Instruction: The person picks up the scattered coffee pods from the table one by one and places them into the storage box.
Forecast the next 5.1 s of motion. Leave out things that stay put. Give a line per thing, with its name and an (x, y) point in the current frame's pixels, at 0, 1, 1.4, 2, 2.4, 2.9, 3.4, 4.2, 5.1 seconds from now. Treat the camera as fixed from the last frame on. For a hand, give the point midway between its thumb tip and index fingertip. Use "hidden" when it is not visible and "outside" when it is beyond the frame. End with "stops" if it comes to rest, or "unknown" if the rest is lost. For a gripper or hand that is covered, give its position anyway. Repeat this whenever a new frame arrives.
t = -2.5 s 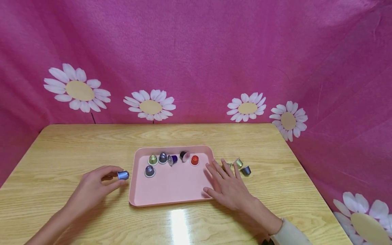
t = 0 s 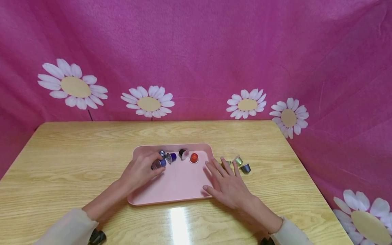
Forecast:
left hand: (168, 164) (169, 163) (169, 162) (169, 163) (168, 162) (162, 157) (146, 161) (147, 168) (149, 169)

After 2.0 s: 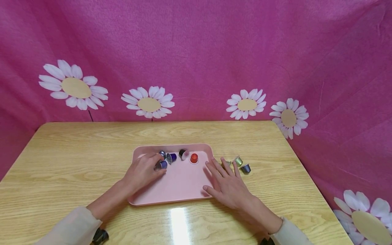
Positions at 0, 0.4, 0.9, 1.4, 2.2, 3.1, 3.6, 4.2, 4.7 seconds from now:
left hand: (169, 163) (168, 162) (162, 157) (146, 161) (147, 169) (149, 170) unknown

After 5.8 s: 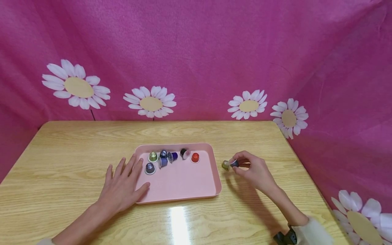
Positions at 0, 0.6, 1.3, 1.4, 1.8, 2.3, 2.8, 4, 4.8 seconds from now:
dark blue-gray coffee pod: (234, 163) (210, 163) (190, 164) (188, 164) (183, 166) stops
right hand: (233, 163) (210, 163) (191, 163) (189, 163) (184, 164) (182, 165) (181, 165) (188, 161) (214, 151)

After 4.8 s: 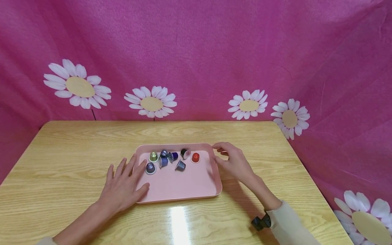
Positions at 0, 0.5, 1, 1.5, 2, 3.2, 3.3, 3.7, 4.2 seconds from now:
olive gold coffee pod: (227, 165) (227, 165) (227, 165) (226, 165) (225, 168) (215, 160) (212, 161) (203, 163) (196, 164)
right hand: (215, 151) (225, 158) (227, 161) (226, 164) (224, 167) (214, 160) (211, 160) (201, 163) (196, 164)

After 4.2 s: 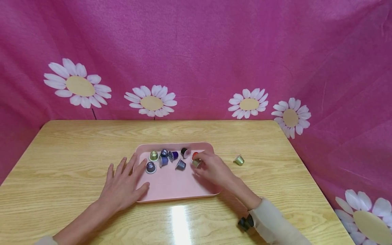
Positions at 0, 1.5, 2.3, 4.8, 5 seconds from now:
right hand: (196, 163) (193, 166) (193, 166) (237, 159) (237, 160)

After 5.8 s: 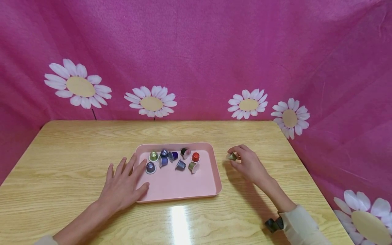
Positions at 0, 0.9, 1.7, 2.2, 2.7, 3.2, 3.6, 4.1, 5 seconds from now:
light green coffee pod: (233, 157) (203, 163) (190, 173) (187, 177) stops
right hand: (230, 156) (203, 163) (190, 173) (187, 177) stops

